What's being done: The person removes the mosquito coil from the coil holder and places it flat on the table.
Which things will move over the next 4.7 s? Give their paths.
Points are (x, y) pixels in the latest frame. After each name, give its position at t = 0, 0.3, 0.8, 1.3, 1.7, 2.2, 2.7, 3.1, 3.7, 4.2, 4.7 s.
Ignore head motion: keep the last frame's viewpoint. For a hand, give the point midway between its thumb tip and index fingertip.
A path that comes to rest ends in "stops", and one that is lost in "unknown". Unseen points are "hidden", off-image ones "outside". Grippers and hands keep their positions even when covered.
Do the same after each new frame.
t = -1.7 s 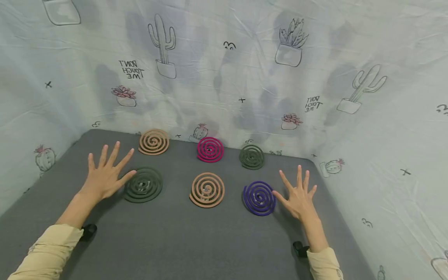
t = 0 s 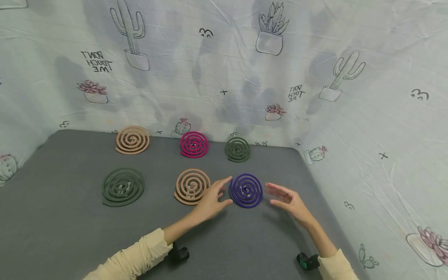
left hand: (230, 191) (235, 192) (235, 188) (234, 187) (235, 187) (236, 186) (237, 186) (235, 182) (235, 184) (235, 187) (236, 189)
right hand: (268, 194) (268, 194) (262, 196) (258, 195) (258, 194) (259, 192) (259, 192) (261, 192) stops

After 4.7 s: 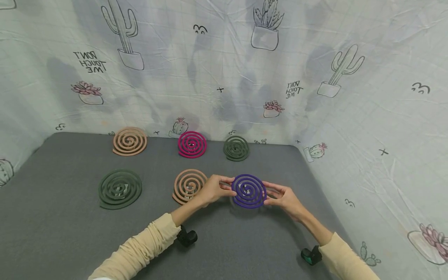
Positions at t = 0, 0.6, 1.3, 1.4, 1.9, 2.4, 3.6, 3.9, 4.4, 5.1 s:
purple mosquito coil: (249, 191) (252, 196) (253, 205) (253, 206) (252, 211) stops
left hand: (234, 188) (236, 195) (238, 204) (238, 206) (237, 212) stops
right hand: (261, 194) (264, 198) (266, 207) (266, 208) (265, 211) stops

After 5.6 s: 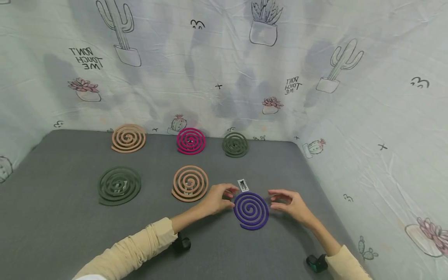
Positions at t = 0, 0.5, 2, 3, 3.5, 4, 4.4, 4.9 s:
left hand: (234, 200) (222, 193) (169, 177) stops
right hand: (269, 202) (261, 197) (209, 183) (202, 185) stops

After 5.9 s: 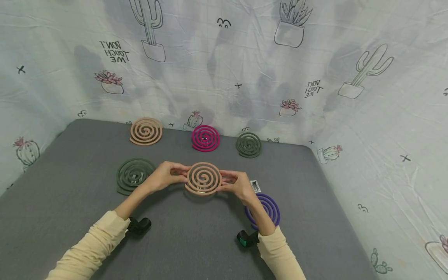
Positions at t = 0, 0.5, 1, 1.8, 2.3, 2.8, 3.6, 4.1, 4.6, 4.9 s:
tan mosquito coil: (204, 179) (203, 180) (203, 184) (203, 193) (204, 199) (203, 206) (201, 210) stops
left hand: (185, 175) (185, 178) (185, 182) (184, 194) (185, 200) (184, 207) stops
right hand: (216, 181) (215, 184) (216, 186) (215, 195) (217, 200) (216, 208) (214, 211) stops

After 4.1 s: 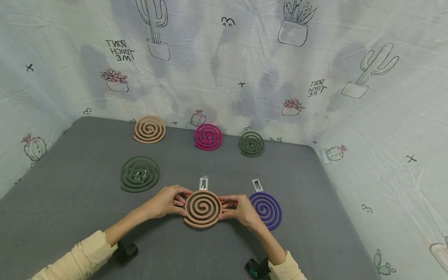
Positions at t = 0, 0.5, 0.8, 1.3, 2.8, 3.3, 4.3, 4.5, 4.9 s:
left hand: (187, 206) (187, 206) (187, 207) (186, 207) (180, 200) (137, 178) (111, 171) (113, 171) (115, 171)
right hand: (215, 211) (214, 211) (214, 212) (213, 212) (215, 206) (194, 193) (149, 176) stops

